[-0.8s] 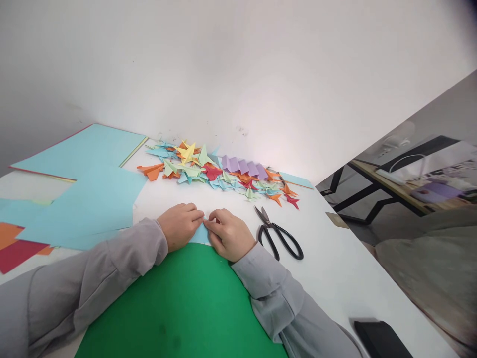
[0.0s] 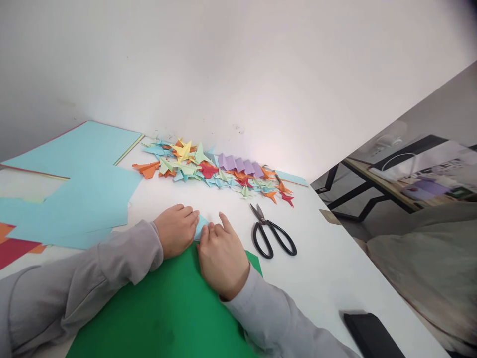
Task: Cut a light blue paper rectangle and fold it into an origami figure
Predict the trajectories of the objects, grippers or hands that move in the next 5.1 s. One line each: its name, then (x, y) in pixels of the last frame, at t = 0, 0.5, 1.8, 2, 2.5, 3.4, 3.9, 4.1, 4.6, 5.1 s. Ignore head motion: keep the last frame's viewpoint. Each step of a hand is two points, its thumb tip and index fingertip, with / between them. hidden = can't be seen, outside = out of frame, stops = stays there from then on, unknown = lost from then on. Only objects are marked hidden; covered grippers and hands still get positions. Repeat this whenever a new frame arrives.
small folded light blue paper: (200, 229) (201, 228) (191, 219) (190, 220) (189, 215) (189, 215) (188, 216) (189, 214) (189, 216) (196, 217)
left hand: (196, 232)/(200, 221) (201, 239)/(205, 223) (187, 210)/(185, 202) (187, 214)/(187, 205) (188, 215)/(185, 205) (189, 215)/(183, 203) (186, 209)/(183, 202) (184, 208)/(184, 204) (187, 209)/(185, 203) (193, 212)/(203, 212)
right hand: (199, 243)/(201, 230) (206, 242)/(206, 227) (201, 222)/(200, 221) (201, 222)/(197, 217) (199, 220)/(194, 213) (199, 218)/(198, 210) (193, 220)/(196, 208) (194, 221)/(196, 207) (194, 220)/(195, 208) (199, 215)/(196, 210)

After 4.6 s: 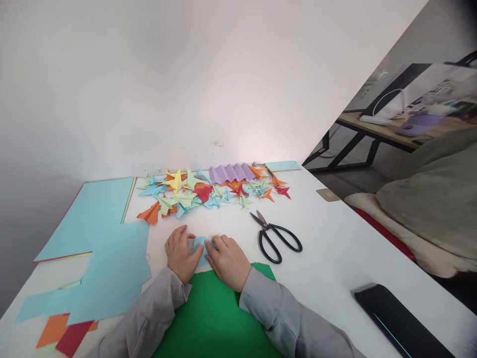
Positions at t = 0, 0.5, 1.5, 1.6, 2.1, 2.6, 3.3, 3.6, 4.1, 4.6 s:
left hand: (197, 245)/(194, 239) (203, 250)/(211, 246) (203, 253)/(211, 254) (203, 254)/(211, 254) (201, 256)/(209, 255) (200, 255)/(210, 253) (200, 253)/(211, 251) (202, 254)/(210, 252) (219, 267)/(216, 253) (221, 270)/(217, 254)
right hand: (206, 255)/(204, 242) (209, 250)/(206, 244) (209, 243)/(207, 244) (209, 243)/(207, 244) (209, 242)/(209, 246) (210, 243)/(207, 245) (209, 243)/(208, 246) (209, 244)/(206, 245) (212, 246)/(204, 242) (207, 244)/(202, 242)

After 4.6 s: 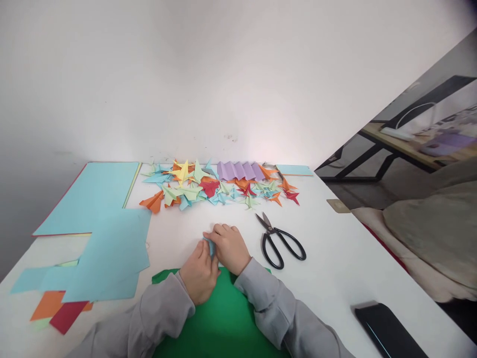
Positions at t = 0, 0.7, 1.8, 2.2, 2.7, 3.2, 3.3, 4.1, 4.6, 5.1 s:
small folded light blue paper: (211, 248) (210, 250) (204, 253) (206, 255) (204, 256) (200, 254) (201, 256) (202, 223) (203, 232) (202, 236)
left hand: (221, 267)/(217, 251) (216, 266)/(217, 249) (206, 283)/(201, 254) (206, 277)/(205, 256) (200, 277)/(203, 258) (178, 260)/(184, 254) (187, 255)/(186, 251) (201, 218)/(200, 218) (206, 220)/(204, 225) (208, 225)/(205, 228)
right hand: (209, 239)/(203, 236) (210, 240)/(202, 235) (208, 242)/(201, 234) (209, 243)/(201, 234) (208, 243)/(200, 235) (211, 243)/(200, 237) (211, 243)/(200, 236) (210, 219)/(209, 229) (208, 223)/(212, 235) (207, 226)/(209, 236)

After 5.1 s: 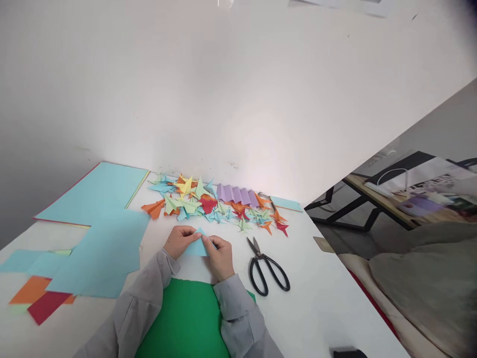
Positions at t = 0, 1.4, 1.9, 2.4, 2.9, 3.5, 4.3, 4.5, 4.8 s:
small folded light blue paper: (197, 246) (194, 255) (191, 260) (199, 250) (203, 265) (207, 266) (210, 262) (211, 258) (210, 263)
left hand: (205, 236)/(200, 239) (206, 242)/(197, 245) (206, 242)/(192, 248) (205, 234)/(198, 243) (206, 244)/(198, 251) (211, 246)/(201, 256) (209, 240)/(191, 250) (206, 237)/(191, 252) (204, 240)/(197, 254)
right hand: (203, 237)/(203, 248) (193, 245)/(196, 256) (190, 250)/(197, 261) (200, 240)/(205, 253) (204, 238)/(209, 257) (206, 239)/(207, 256) (209, 234)/(209, 249) (213, 232)/(212, 249) (208, 239)/(215, 254)

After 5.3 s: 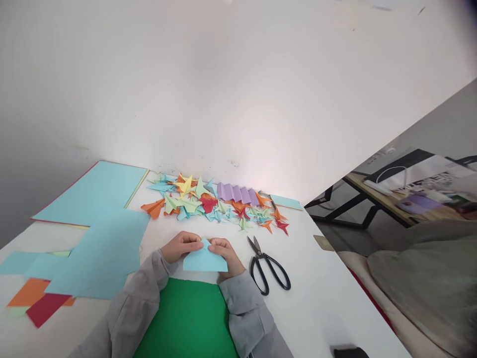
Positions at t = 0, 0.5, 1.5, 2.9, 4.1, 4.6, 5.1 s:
small folded light blue paper: (205, 259) (198, 265) (195, 268) (196, 257) (204, 241) (206, 229) (208, 235)
left hand: (204, 243)/(195, 251) (208, 243)/(190, 252) (209, 249)/(197, 259) (205, 240)/(196, 247) (202, 228)/(197, 239) (202, 230)/(203, 226) (202, 233)/(204, 222)
right hand: (207, 247)/(217, 255) (199, 254)/(207, 264) (197, 257)/(200, 266) (208, 241)/(218, 262) (217, 229)/(213, 243) (209, 233)/(208, 228) (210, 234)/(210, 229)

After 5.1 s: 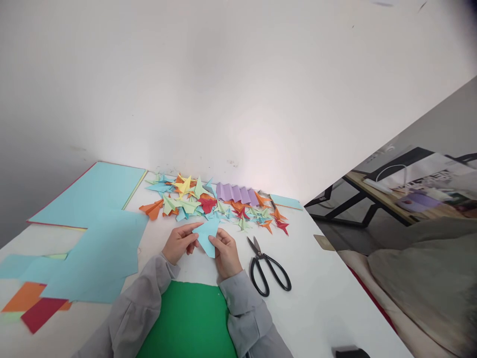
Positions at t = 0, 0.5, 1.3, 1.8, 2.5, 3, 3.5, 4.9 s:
small folded light blue paper: (207, 236) (210, 234) (211, 239) (207, 244) (206, 240) (205, 242) (207, 243) (206, 247)
left hand: (201, 234)/(203, 223) (201, 231)/(202, 232) (204, 236)/(204, 238) (205, 237)/(203, 239) (204, 233)/(199, 236) (206, 239)/(202, 236) (206, 237)/(200, 239) (208, 243)/(196, 247)
right hand: (209, 235)/(209, 230) (219, 235)/(207, 237) (206, 237)/(206, 240) (205, 238)/(206, 240) (212, 234)/(207, 233) (207, 236)/(206, 238) (206, 237)/(208, 238) (203, 241)/(205, 245)

